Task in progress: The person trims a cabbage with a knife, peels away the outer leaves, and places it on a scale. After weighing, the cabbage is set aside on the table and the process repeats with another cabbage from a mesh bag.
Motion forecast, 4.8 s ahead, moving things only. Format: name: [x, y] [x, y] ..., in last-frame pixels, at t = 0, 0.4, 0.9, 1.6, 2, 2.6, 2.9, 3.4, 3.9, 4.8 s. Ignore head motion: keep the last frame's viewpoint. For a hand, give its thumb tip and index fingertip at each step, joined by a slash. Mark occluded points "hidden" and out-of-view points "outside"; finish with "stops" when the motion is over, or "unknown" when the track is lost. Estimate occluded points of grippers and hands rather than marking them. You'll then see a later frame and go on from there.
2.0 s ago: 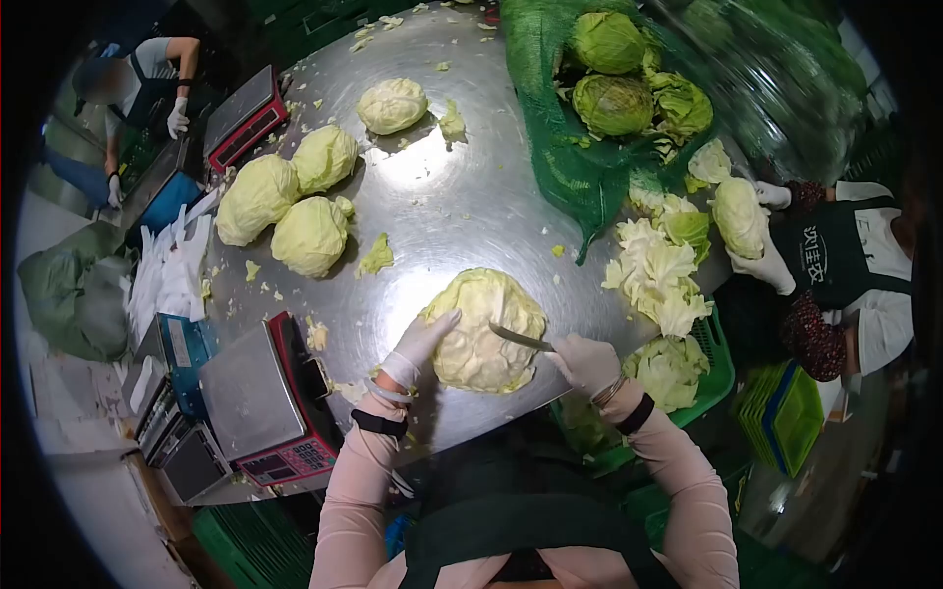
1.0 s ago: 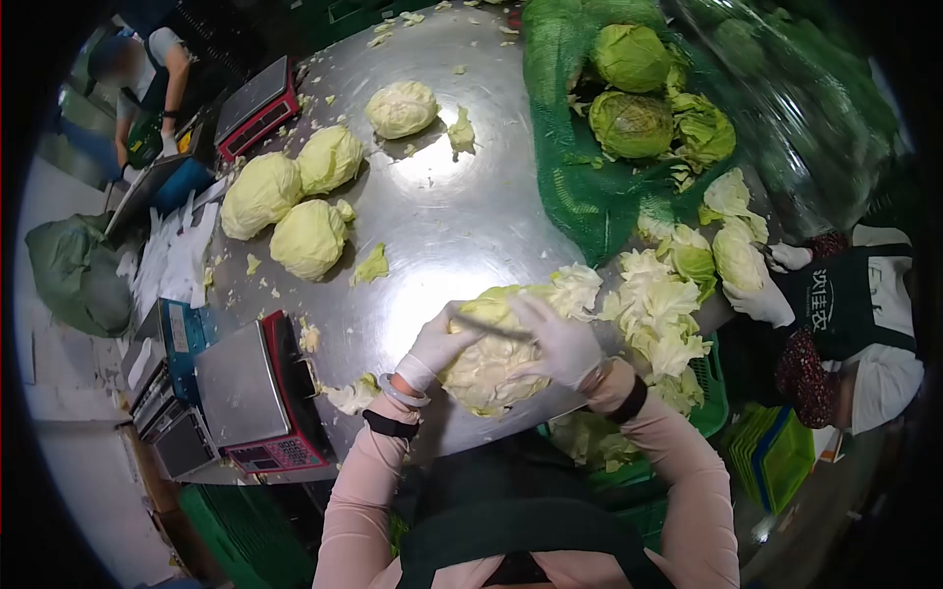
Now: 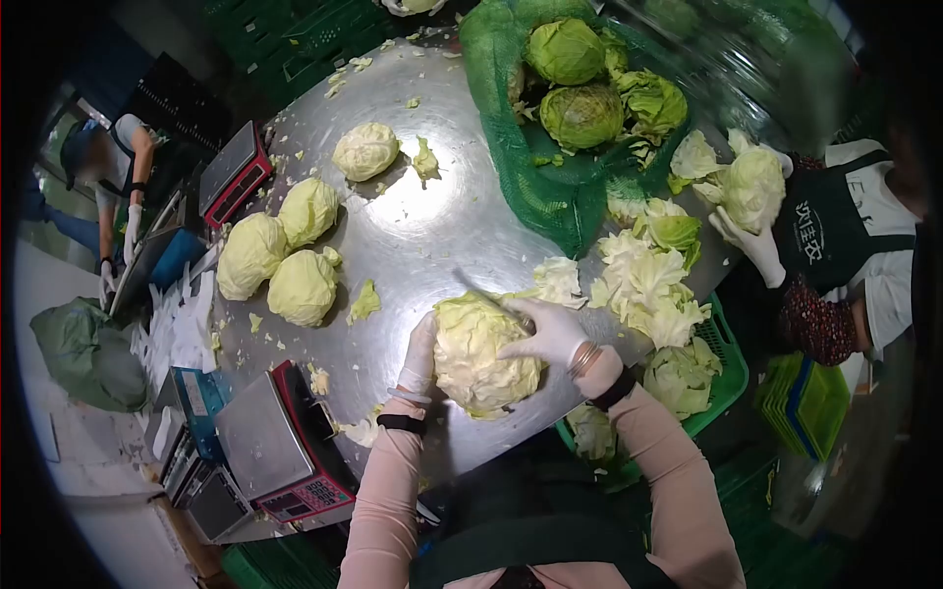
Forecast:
large pale cabbage: [483, 353] [483, 356] [489, 342] [494, 390] [514, 401] [554, 382] [556, 369] [565, 355] [549, 360] [517, 365]
knife: [494, 299] [582, 274] [561, 362] [559, 427] [571, 420] [655, 368] [585, 349] [636, 352] [592, 390] [608, 390]
left hand: [431, 318]/[455, 312] [427, 314]/[457, 307] [438, 322]/[446, 311] [460, 381]/[454, 340] [488, 423]/[467, 364] [520, 394]/[511, 346] [559, 400]/[524, 355] [554, 368]/[523, 332] [536, 368]/[510, 333] [487, 370]/[476, 352]
right hand: [499, 335]/[512, 309] [568, 311]/[587, 294] [530, 377]/[546, 364] [537, 442]/[557, 421] [551, 424]/[559, 410] [623, 396]/[638, 372] [576, 388]/[597, 354] [617, 404]/[609, 382] [595, 421]/[601, 406] [595, 407]/[603, 407]

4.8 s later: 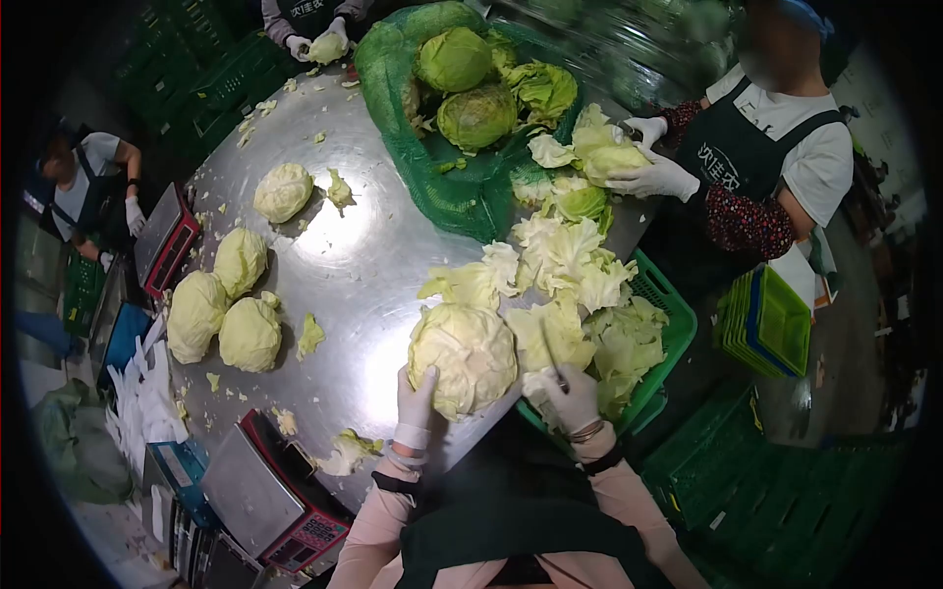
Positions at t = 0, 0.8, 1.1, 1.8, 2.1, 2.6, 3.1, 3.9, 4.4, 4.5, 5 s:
large pale cabbage: [463, 358] [456, 362] [457, 363] [461, 357] [461, 360] [459, 355] [463, 349] [470, 342] [490, 333] [504, 336] [526, 349]
knife: [553, 358] [489, 378] [491, 376] [506, 343] [543, 328] [505, 362] [495, 343] [509, 303] [538, 273] [556, 257] [555, 286]
left hand: [435, 369]/[422, 356] [431, 370]/[422, 355] [433, 371]/[422, 357] [434, 360]/[423, 351] [428, 362]/[423, 352] [432, 351]/[423, 341] [433, 338]/[426, 338] [452, 336]/[435, 327] [483, 344]/[449, 314] [496, 353]/[468, 313] [523, 368]/[517, 311]
right hand: [545, 377]/[553, 375] [504, 398]/[510, 410] [506, 396]/[510, 415] [519, 363]/[530, 365] [537, 331]/[540, 320] [515, 370]/[521, 374] [520, 353]/[526, 352] [492, 333]/[501, 284] [536, 297]/[541, 292] [554, 288]/[556, 291] [556, 317]/[551, 276]

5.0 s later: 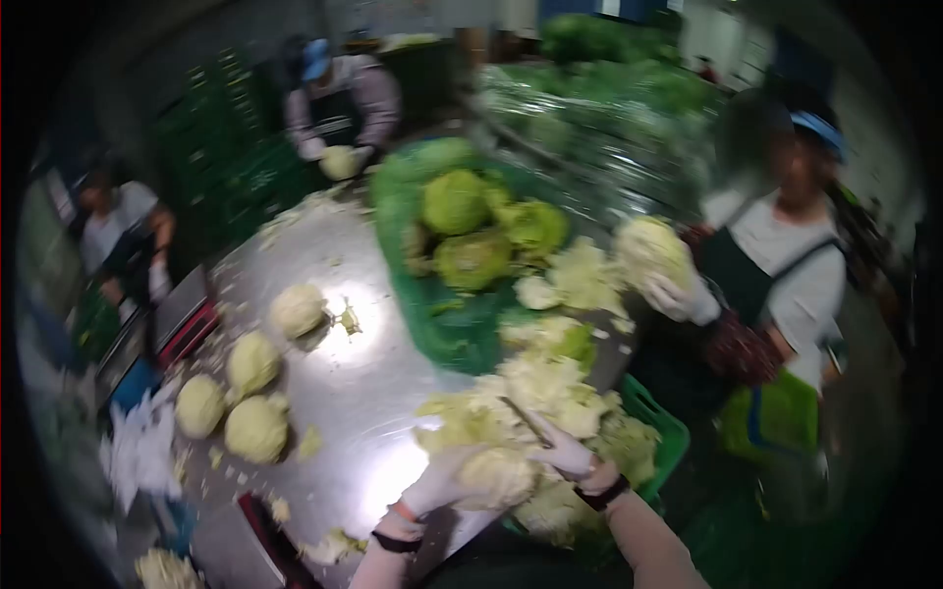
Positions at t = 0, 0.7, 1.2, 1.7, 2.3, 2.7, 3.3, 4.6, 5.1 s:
large pale cabbage: [494, 477] [414, 511] [404, 514] [436, 483] [440, 502] [438, 486] stops
knife: [528, 423] [433, 518] [499, 442] [523, 475] [499, 482] [483, 498] [469, 487] hidden hidden
left hand: [489, 492]/[487, 445] [409, 536]/[407, 521] [374, 532]/[385, 523] [433, 520]/[403, 477] [408, 513]/[412, 490] [419, 498]/[410, 484] [421, 495]/[406, 485] [413, 490]/[414, 478] [404, 495]/[408, 486]
right hand: [526, 450]/[524, 414] [446, 538]/[434, 513] [492, 454]/[493, 435] [535, 466]/[499, 473] [482, 505]/[476, 472] [491, 502]/[482, 513] [479, 502]/[477, 524] [504, 458]/[504, 455] [486, 432]/[487, 425]

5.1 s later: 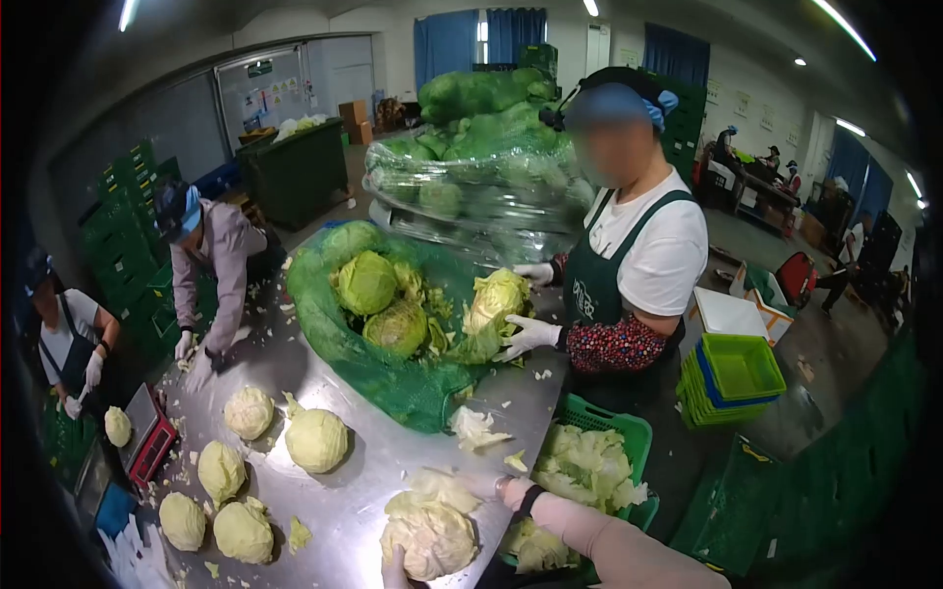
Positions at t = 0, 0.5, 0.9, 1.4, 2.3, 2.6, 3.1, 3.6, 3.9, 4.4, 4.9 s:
large pale cabbage: [429, 536] [397, 538] [378, 530] [382, 538] [423, 532] [379, 547] [337, 570] outside outside outside outside
knife: hidden hidden hidden [412, 529] [427, 480] [404, 511] [402, 537] [355, 569] outside outside outside
left hand: [401, 559]/[402, 551] [370, 563]/[387, 545] [353, 556]/[351, 536] [381, 558]/[356, 546] [396, 587]/[362, 560] [347, 581]/[364, 551] outside/[334, 585] outside outside outside outside
right hand: [454, 482]/[454, 476] [492, 492]/[491, 488] [595, 478]/[601, 461] [414, 566]/[415, 558] [463, 500]/[434, 509] [406, 497]/[388, 517] [389, 562]/[390, 552] [346, 588]/[344, 579] outside outside outside

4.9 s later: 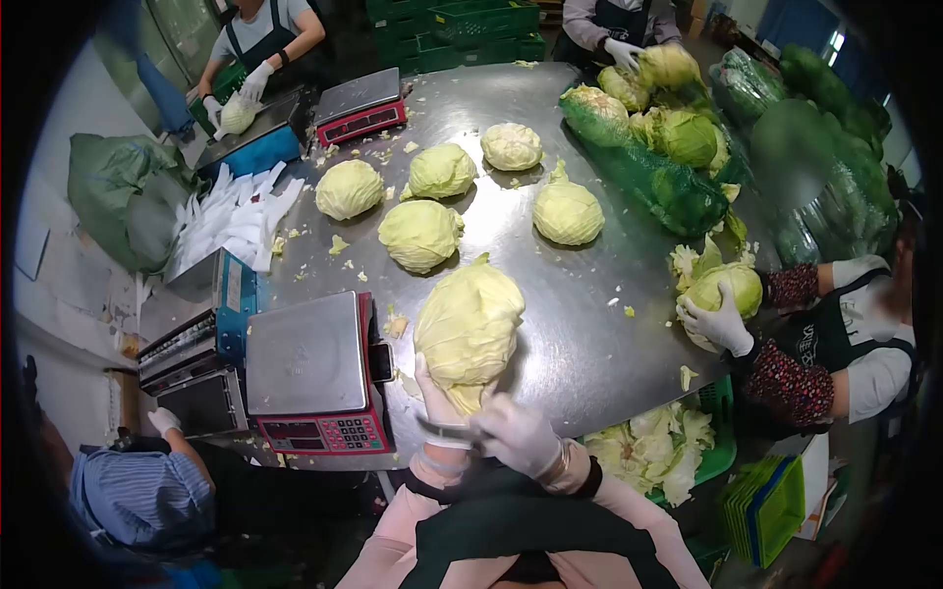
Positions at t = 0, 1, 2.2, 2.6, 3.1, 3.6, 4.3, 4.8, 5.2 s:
large pale cabbage: [469, 327] [543, 310] [563, 297] [548, 344] [513, 363] [512, 394] [521, 405] [530, 396] [538, 398]
knife: [457, 433] [595, 337] hidden hidden [641, 369] [535, 391] [640, 329] [566, 373] [607, 368]
left hand: [416, 355]/[456, 328] [558, 346]/[550, 312] [475, 368]/[481, 326] [493, 372]/[535, 329] [492, 394]/[474, 334] [494, 425]/[476, 357] [492, 425]/[494, 364] [510, 419]/[501, 359] [524, 417]/[550, 411]
right hand: [482, 428]/[476, 411] [600, 337]/[570, 332] [593, 330]/[569, 310] [602, 333]/[563, 320] [650, 364]/[612, 365] [562, 408]/[557, 357] [636, 346]/[638, 323] [584, 400]/[578, 361] [618, 356]/[588, 352]

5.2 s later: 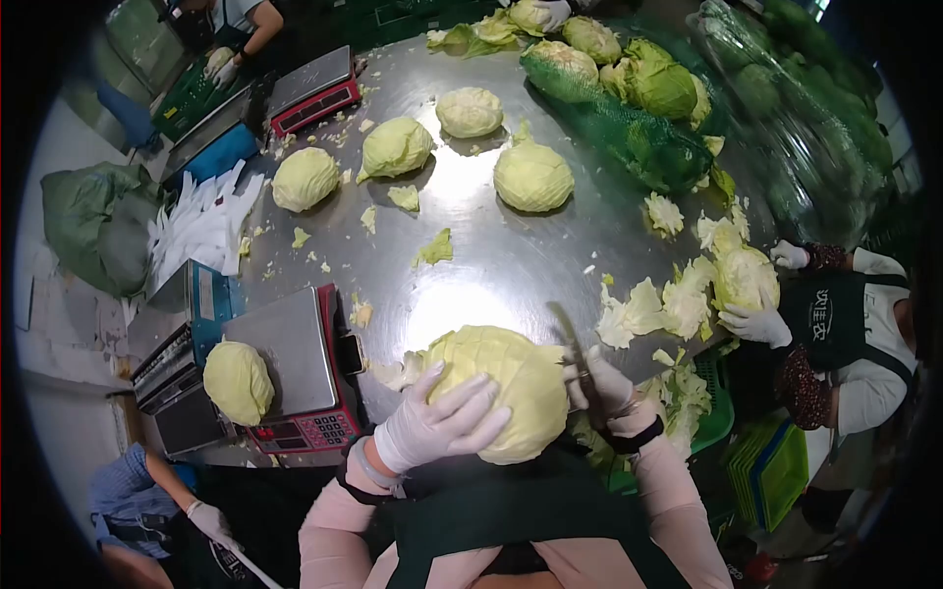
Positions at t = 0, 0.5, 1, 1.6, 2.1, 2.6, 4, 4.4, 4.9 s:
large pale cabbage: [495, 393] [486, 302] [447, 268] [313, 215] [289, 196] stops
knife: [575, 353] [552, 311] [434, 262] [343, 225] [560, 127] hidden [710, 240] [682, 206] [643, 285]
smooth pale green cabbage: [533, 177] [533, 177] [533, 177] [533, 177] [529, 176] [439, 165] [358, 164] stops
green cabbage with browned leaves: hidden hidden hidden hidden hidden hidden [654, 177] [645, 181] [585, 250]
left hand: [479, 416]/[502, 413] [482, 393]/[480, 374] [448, 336]/[456, 340] [375, 390]/[376, 376] [408, 376]/[405, 359] [431, 377]/[437, 368] [623, 180]/[608, 160] [628, 184]/[603, 176] [503, 201]/[535, 199]
right hand: [584, 342]/[554, 334] [540, 322]/[523, 325] [492, 288]/[476, 295] [325, 212]/[331, 214] [541, 152]/[562, 133] [452, 169]/[475, 157] [687, 241]/[686, 228] [668, 189]/[667, 192] [612, 314]/[635, 264]

